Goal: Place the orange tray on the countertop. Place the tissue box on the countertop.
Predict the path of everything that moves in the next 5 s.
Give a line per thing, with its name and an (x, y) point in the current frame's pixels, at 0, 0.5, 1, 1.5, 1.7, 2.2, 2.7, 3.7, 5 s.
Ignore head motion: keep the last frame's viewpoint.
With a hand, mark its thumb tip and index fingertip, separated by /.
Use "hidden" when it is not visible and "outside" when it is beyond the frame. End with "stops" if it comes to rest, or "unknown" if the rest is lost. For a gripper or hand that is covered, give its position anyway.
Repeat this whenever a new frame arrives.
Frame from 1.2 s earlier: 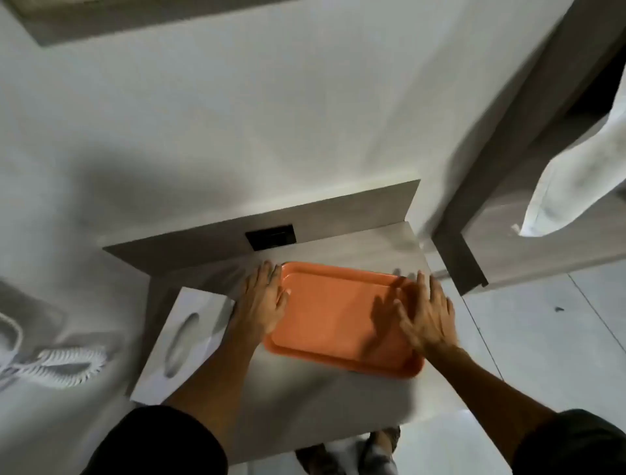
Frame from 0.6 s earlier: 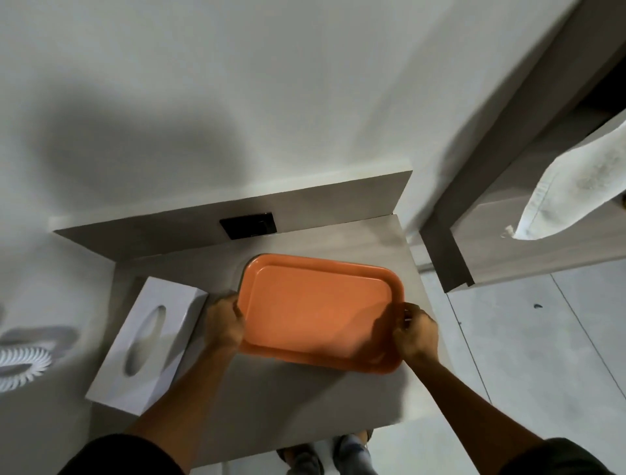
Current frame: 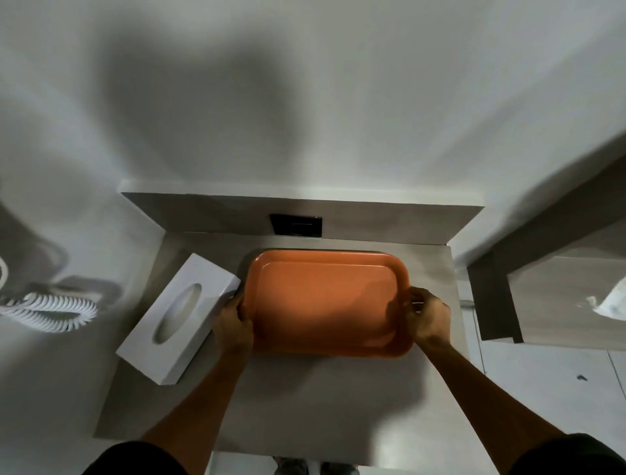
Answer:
orange plastic tray: (328, 303) (325, 300) (326, 299) (324, 294) (323, 285) stops
white tissue box: (179, 316) (179, 316) (179, 316) (179, 316) (179, 316) (179, 316) (177, 309) (171, 284) (166, 273)
left hand: (241, 313)/(242, 298) (246, 310)/(232, 299) (294, 375)/(283, 332) (294, 374)/(282, 330) (294, 359)/(281, 319) (276, 348)/(264, 309) (190, 328)/(170, 298) (190, 314)/(140, 288) (194, 331)/(165, 307)
right hand: (408, 305)/(407, 295) (401, 303)/(418, 287) (347, 389)/(350, 347) (338, 385)/(351, 342) (339, 372)/(350, 332) (311, 366)/(316, 323) (225, 364)/(230, 325) (212, 391)/(213, 349) (191, 297)/(199, 264)

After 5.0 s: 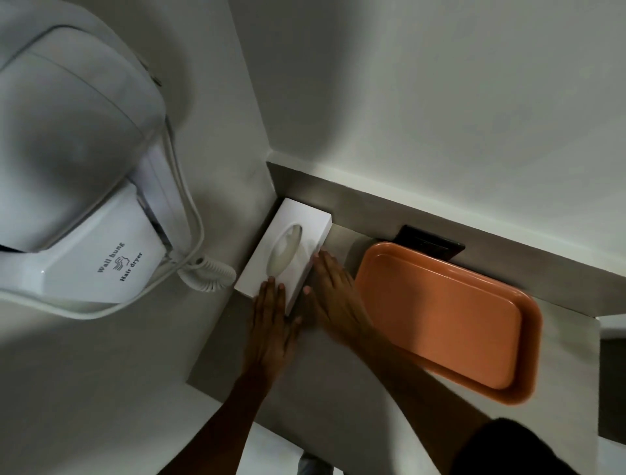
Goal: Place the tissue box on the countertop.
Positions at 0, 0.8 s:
left hand: (298, 319)/(278, 287) (283, 305)/(277, 275)
right hand: (309, 287)/(320, 255) (299, 283)/(305, 250)

